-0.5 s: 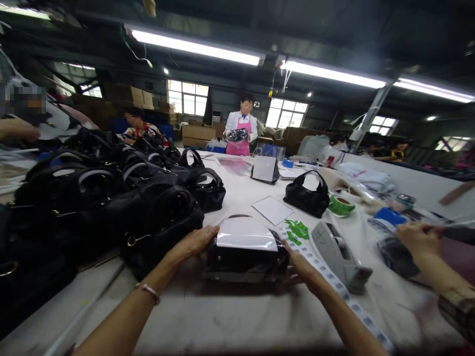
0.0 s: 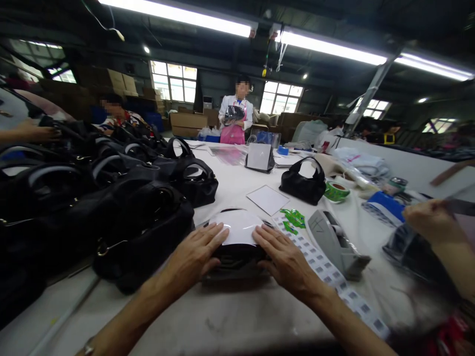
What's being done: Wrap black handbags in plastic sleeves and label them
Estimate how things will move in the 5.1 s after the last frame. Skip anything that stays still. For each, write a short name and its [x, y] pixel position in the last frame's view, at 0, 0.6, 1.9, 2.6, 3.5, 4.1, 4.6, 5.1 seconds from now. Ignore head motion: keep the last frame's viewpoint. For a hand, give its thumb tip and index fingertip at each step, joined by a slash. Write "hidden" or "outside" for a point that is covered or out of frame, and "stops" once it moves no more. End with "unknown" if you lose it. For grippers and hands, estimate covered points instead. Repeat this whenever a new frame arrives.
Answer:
strip of barcode labels: [330, 277] [330, 277] [340, 286] [317, 271] [308, 269] [299, 271] [297, 267] [298, 266]
left hand: [218, 257]/[228, 230] [235, 243]/[237, 228] [383, 340]/[368, 321] [331, 308]/[306, 272] [319, 301]/[320, 309] [309, 296]/[314, 290] [303, 311]/[322, 300] [306, 314]/[323, 301]
right hand: [261, 259]/[253, 232] [263, 244]/[260, 225] [390, 350]/[384, 337] [334, 311]/[341, 311] [325, 307]/[325, 303] [340, 309]/[330, 307] [255, 219]/[258, 223] [251, 218]/[253, 220]

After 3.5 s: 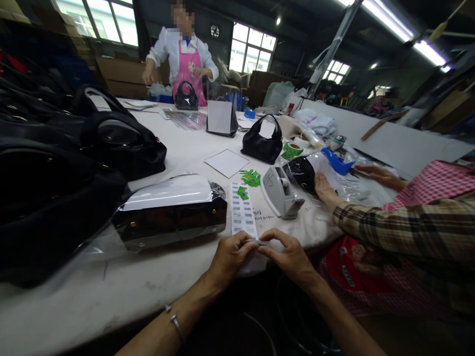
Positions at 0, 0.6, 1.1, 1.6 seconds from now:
left hand: [255, 243]/[256, 248] [249, 240]/[255, 235] [243, 253]/[260, 241] [247, 254]/[262, 241]
right hand: [259, 246]/[261, 243] [267, 246]/[259, 246] [192, 181]/[196, 185] [192, 181]/[196, 183]

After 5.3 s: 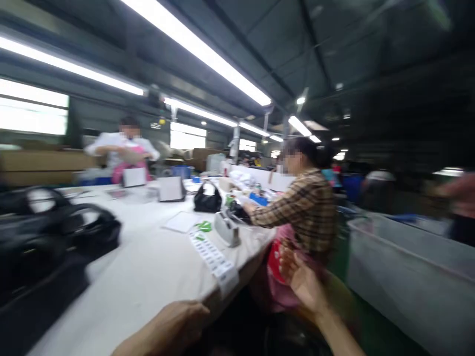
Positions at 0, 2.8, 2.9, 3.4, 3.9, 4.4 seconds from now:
black handbag in clear sleeve with white card: [134, 177] [134, 177] [134, 177] [100, 208] [151, 215] [177, 241]
right hand: [293, 256]/[288, 252] [62, 239]/[48, 228] [73, 232]/[65, 223] [111, 218]/[107, 218] [141, 170]/[143, 178] [182, 173]/[179, 182]

